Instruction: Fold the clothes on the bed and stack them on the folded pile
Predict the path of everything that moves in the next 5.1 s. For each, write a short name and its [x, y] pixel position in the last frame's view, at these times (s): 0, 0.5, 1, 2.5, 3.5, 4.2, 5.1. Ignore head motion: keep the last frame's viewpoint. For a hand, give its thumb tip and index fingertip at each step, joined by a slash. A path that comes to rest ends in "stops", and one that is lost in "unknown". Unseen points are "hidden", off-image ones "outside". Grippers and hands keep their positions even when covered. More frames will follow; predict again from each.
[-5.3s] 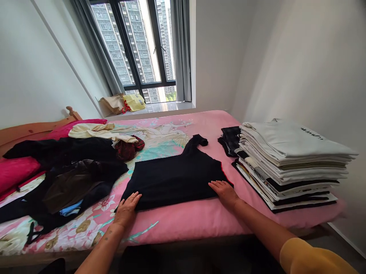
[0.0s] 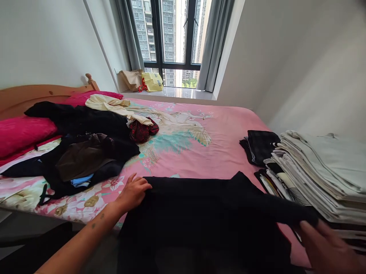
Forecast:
black cardigan with red trim: [206, 212] [203, 212] [200, 212] [194, 209] [200, 212] [202, 210] [212, 210]
left hand: [142, 190]/[153, 188] [162, 199]/[169, 188] [149, 197]/[158, 185] [149, 181]/[147, 181] [216, 190]/[218, 183] [232, 205]/[230, 181] [255, 211]/[252, 188]

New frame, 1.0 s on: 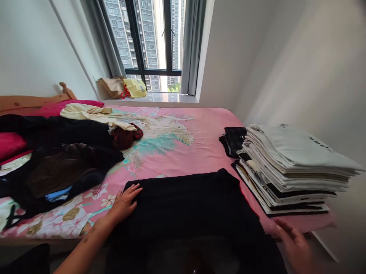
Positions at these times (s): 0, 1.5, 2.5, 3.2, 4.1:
black cardigan with red trim: [186, 207] [180, 206] [185, 207] [186, 205] [195, 203]
left hand: [135, 200]/[144, 188] [135, 185]/[133, 185] [197, 184]/[200, 177] [212, 195]/[211, 175] [231, 197]/[229, 178]
right hand: [277, 225]/[275, 220] [219, 173]/[220, 177] [227, 181]/[228, 176] [226, 173]/[225, 172] [266, 218]/[264, 215]

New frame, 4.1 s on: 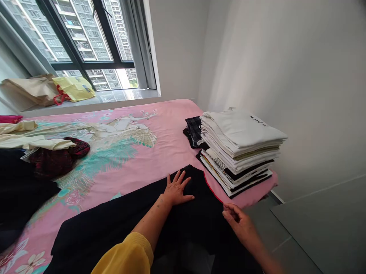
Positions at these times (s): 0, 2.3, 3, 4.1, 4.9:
black cardigan with red trim: [157, 221] [154, 232] [154, 252] outside outside
left hand: [194, 198]/[191, 177] outside outside outside outside/[114, 272]
right hand: [225, 210]/[224, 205] outside outside outside [186, 204]/[179, 209]

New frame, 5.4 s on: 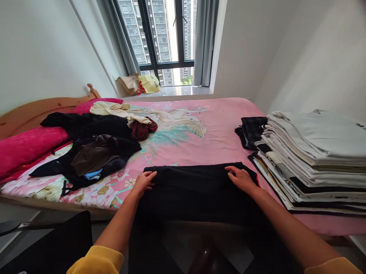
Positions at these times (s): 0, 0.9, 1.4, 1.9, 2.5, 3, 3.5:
left hand: [158, 175]/[154, 173] [152, 181]/[150, 177] [149, 179]/[147, 176] [171, 181]/[180, 179] [183, 185]/[176, 173] [160, 180]/[158, 173] [131, 204]/[133, 189]
right hand: [229, 173]/[225, 169] [227, 170]/[226, 165] [211, 183]/[206, 179] [202, 182]/[196, 176] [214, 180]/[220, 170] [210, 185]/[215, 175] [160, 192]/[157, 183]

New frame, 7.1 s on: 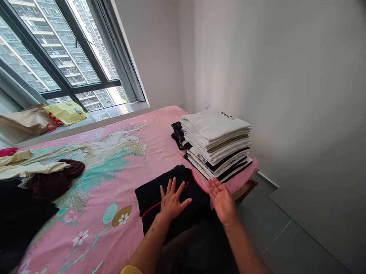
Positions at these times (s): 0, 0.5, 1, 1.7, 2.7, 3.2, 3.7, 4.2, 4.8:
black cardigan with red trim: [172, 202] [172, 202] [172, 202] [170, 210] [140, 191] [150, 216] [150, 218] stops
left hand: [190, 200]/[184, 182] [181, 206]/[180, 189] [162, 202]/[158, 189] [143, 215]/[147, 216] [141, 230]/[154, 206] [120, 245]/[118, 234] [124, 244]/[127, 248] [124, 260]/[127, 269] [124, 251]/[124, 247]
right hand: [224, 183]/[212, 176] [175, 184]/[174, 175] unknown

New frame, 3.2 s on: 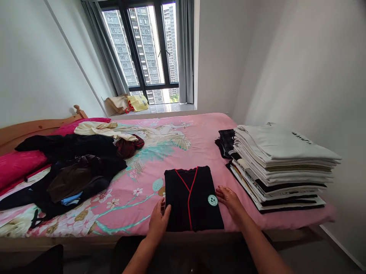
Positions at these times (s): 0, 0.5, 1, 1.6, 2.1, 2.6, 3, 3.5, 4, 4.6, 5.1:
black cardigan with red trim: [192, 198] [192, 199] [193, 201] [193, 201] [190, 199] [192, 202] [190, 202] [237, 128] [291, 116] [285, 128] [286, 131]
left hand: [170, 206]/[166, 198] [173, 206]/[172, 211] [174, 217]/[172, 225] [172, 212]/[169, 210] [185, 213]/[180, 197] [176, 193]/[176, 197] [176, 194]/[177, 195] [210, 126]/[212, 123] [274, 107]/[271, 106] [271, 126]/[268, 130] [271, 134]/[266, 135]
right hand: [220, 187]/[219, 188] [215, 202]/[219, 210] [219, 216]/[225, 224] [219, 214]/[221, 212] [200, 208]/[200, 194] [211, 198]/[212, 198] [210, 197]/[211, 198] [280, 112]/[271, 111] [325, 108]/[317, 114] [322, 125]/[318, 132] [326, 132]/[322, 136]

